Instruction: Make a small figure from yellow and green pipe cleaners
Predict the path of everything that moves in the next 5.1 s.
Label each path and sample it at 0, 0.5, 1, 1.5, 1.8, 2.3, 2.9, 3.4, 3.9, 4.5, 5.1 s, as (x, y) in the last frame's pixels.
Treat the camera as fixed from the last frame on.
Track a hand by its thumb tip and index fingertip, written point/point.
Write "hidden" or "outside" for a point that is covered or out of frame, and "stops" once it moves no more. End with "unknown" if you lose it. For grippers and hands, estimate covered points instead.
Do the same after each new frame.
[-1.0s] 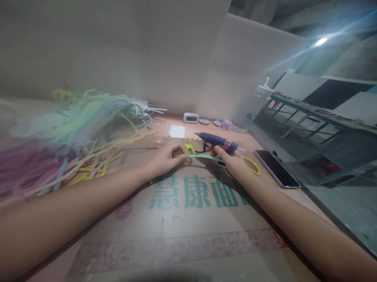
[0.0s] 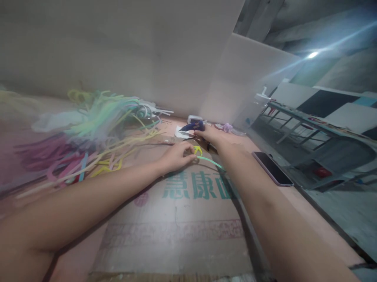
yellow and green pipe cleaner figure: (198, 153) (194, 148) (193, 146) (196, 150) (196, 151) (195, 150) (197, 151) stops
left hand: (196, 157)/(194, 156) (193, 152)/(189, 152) (192, 149)/(188, 150) (193, 152)/(192, 151) (196, 155)/(195, 151) (196, 154)/(194, 150) (199, 154)/(197, 145) (193, 155)/(199, 144) (198, 157)/(196, 149) (198, 157)/(195, 149) (196, 157)/(197, 156)
right hand: (195, 133)/(197, 131) (209, 132)/(207, 130) (205, 152)/(201, 144) (204, 149)/(204, 151) (204, 150)/(204, 152) (203, 152)/(202, 153) (206, 148)/(202, 147) (203, 151)/(199, 153) (203, 150)/(202, 154) (200, 153)/(200, 156) (201, 153)/(200, 155)

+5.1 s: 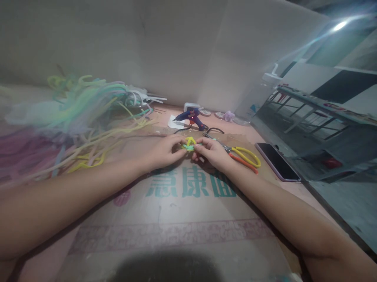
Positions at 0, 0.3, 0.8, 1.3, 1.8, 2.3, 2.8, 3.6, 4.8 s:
left hand: (187, 150)/(189, 148) (188, 151)/(189, 144) (187, 150)/(187, 148) (188, 151)/(190, 146) (180, 137)/(183, 140) (180, 141)/(182, 139) (182, 148)/(188, 146) (185, 148)/(187, 147) (187, 151)/(188, 151)

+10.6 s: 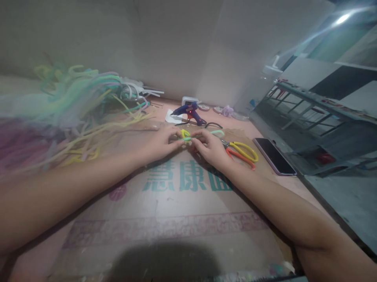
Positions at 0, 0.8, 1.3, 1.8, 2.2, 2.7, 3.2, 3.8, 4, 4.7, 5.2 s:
blue hot glue gun: (187, 110) (187, 110) (187, 110) (187, 110) (187, 110) (187, 112) (213, 104) (214, 134) stops
yellow and green pipe cleaner figure: (186, 136) (185, 134) (183, 134) (184, 134) (185, 135) (185, 136) (184, 131) (181, 128) stops
left hand: (186, 141)/(184, 141) (182, 140)/(181, 140) (180, 138)/(179, 139) (181, 138)/(180, 139) (182, 139)/(180, 140) (182, 140)/(182, 141) (180, 136)/(180, 137) (177, 132)/(177, 133) stops
right hand: (192, 141)/(191, 138) (195, 140)/(192, 137) (188, 149)/(185, 147) (203, 133)/(202, 129) (196, 123)/(198, 111) (191, 120)/(192, 114) (206, 119)/(203, 117) (208, 138)/(211, 139) (208, 137)/(209, 136) (206, 138)/(208, 139) (206, 137)/(209, 140)

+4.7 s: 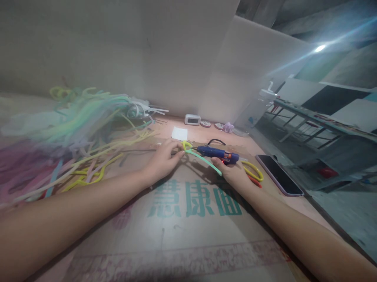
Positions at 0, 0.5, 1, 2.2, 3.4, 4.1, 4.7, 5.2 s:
blue hot glue gun: (216, 154) (216, 153) (216, 154) (203, 126) (195, 128) stops
yellow and green pipe cleaner figure: (187, 147) (187, 148) (187, 147) (190, 154) (187, 151) (190, 156) (192, 156) (192, 160)
left hand: (183, 152)/(183, 153) (183, 152)/(183, 153) (183, 152)/(183, 153) (186, 158)/(185, 159) (184, 154)/(183, 155) (185, 159)/(184, 159) (189, 160)/(186, 160) (188, 159)/(192, 148)
right hand: (211, 157)/(212, 158) (211, 157)/(213, 158) (211, 157)/(213, 158) (202, 134)/(203, 130) (197, 161)/(198, 158) (200, 156)/(199, 157) (200, 155)/(197, 156) (198, 155)/(201, 156)

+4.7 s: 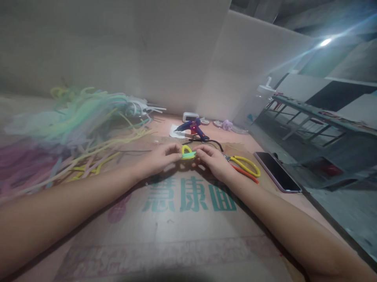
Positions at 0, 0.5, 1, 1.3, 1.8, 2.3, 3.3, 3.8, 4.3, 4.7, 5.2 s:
left hand: (184, 156)/(182, 157) (183, 155)/(188, 145) (191, 168)/(191, 146) (188, 162)/(190, 145) (188, 163)/(191, 144) (189, 161)/(191, 150) (188, 160)/(188, 161) (186, 159)/(187, 154) (182, 161)/(186, 146) (185, 157)/(187, 148) (187, 162)/(189, 148)
right hand: (195, 151)/(193, 152) (193, 152)/(197, 153) (194, 151)/(200, 152) (191, 154)/(196, 154) (189, 157)/(188, 156) (190, 152)/(192, 157) (189, 154)/(190, 153) (189, 154)/(191, 153) (191, 153)/(196, 155) (190, 153)/(195, 155) (189, 155)/(191, 156)

